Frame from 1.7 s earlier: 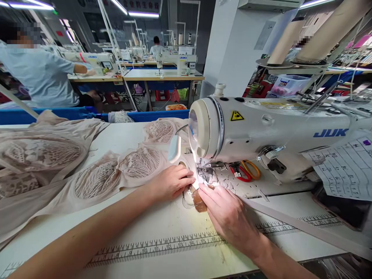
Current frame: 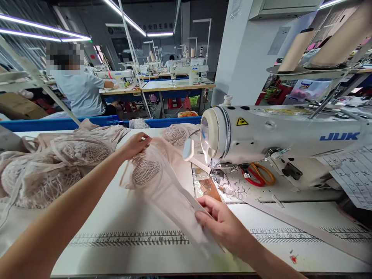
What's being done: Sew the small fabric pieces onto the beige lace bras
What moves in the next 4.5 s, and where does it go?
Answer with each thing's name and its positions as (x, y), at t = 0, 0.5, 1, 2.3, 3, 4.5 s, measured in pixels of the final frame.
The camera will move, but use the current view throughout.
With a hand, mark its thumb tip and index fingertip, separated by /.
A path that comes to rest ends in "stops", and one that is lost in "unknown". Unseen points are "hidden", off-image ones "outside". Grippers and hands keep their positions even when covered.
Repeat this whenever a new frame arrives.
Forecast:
beige lace bra: (156, 177) (160, 176) (162, 174) (164, 187) (164, 182) (160, 174)
left hand: (152, 138)/(150, 142) (203, 167)/(203, 167) (197, 158)/(202, 160) (208, 207)/(213, 188) (205, 201)/(213, 182) (205, 183)/(206, 184)
right hand: (193, 211)/(191, 213) (214, 197)/(214, 196) (221, 195)/(219, 192) (241, 211)/(223, 206) (236, 207)/(220, 202) (223, 196)/(213, 190)

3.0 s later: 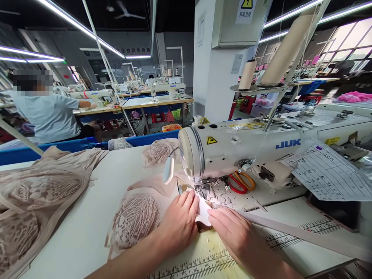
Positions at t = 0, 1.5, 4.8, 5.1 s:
beige lace bra: (148, 209) (142, 200) (153, 156) (153, 156)
beige lace bra: (41, 192) (41, 192) (128, 216) (106, 217)
left hand: (194, 222)/(199, 199) (191, 201)/(193, 201) (210, 234)/(198, 232) (180, 201)/(177, 205)
right hand: (223, 223)/(207, 221) (210, 214)/(200, 208) (212, 225)/(209, 223) (216, 231)/(199, 226)

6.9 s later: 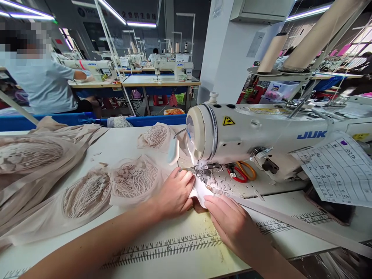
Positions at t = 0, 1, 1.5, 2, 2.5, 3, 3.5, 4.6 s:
beige lace bra: (115, 188) (116, 182) (115, 183) (115, 183) (114, 176) (111, 178) (136, 199) (141, 186)
left hand: (194, 194)/(195, 182) (191, 189)/(192, 190) (188, 184)/(192, 185) (188, 183)/(192, 184) (179, 173)/(189, 171) (128, 183)/(131, 182) (137, 148)/(135, 148) (179, 222)/(196, 208)
right hand: (217, 209)/(202, 205) (207, 199)/(198, 191) (209, 198)/(197, 192) (208, 199)/(196, 192) (210, 200)/(198, 192) (184, 230)/(172, 218) (183, 226)/(182, 224) (193, 225)/(184, 234)

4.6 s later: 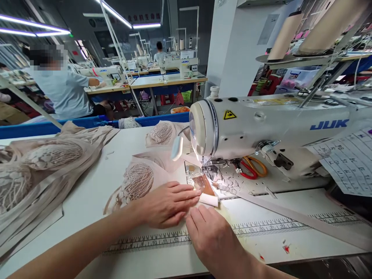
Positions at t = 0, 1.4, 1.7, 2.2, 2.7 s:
beige lace bra: (148, 182) (155, 183) (155, 183) (154, 177) (152, 174)
left hand: (185, 216)/(201, 203) (196, 199)/(205, 180) (195, 197)/(205, 178) (198, 190)/(204, 185) (197, 183)/(200, 183)
right hand: (199, 220)/(190, 228) (228, 202)/(212, 203) (227, 202)/(212, 203) (218, 195)/(206, 189) (219, 194)/(206, 185)

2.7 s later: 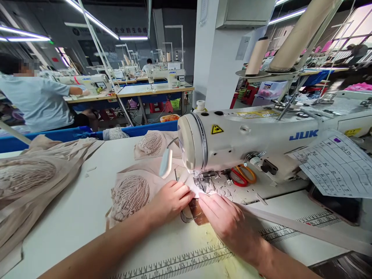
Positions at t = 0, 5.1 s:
beige lace bra: (139, 192) (161, 140)
beige lace bra: (24, 178) (106, 214)
left hand: (189, 197)/(193, 196) (133, 195)/(140, 188)

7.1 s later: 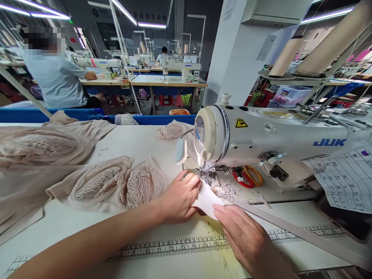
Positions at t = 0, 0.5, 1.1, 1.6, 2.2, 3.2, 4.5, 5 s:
beige lace bra: (125, 188) (124, 187) (124, 184) (126, 178) (126, 174) (128, 173) (137, 202) (145, 193)
left hand: (200, 203)/(200, 188) (196, 197)/(201, 183) (201, 208)/(203, 207) (195, 193)/(198, 192) (194, 187)/(198, 186) (193, 187)/(198, 186) (151, 165)/(148, 169) (160, 153)/(161, 150)
right hand: (229, 222)/(212, 212) (224, 216)/(208, 208) (219, 214)/(205, 205) (214, 204)/(202, 196) (214, 201)/(201, 193) (215, 202)/(200, 192) unknown

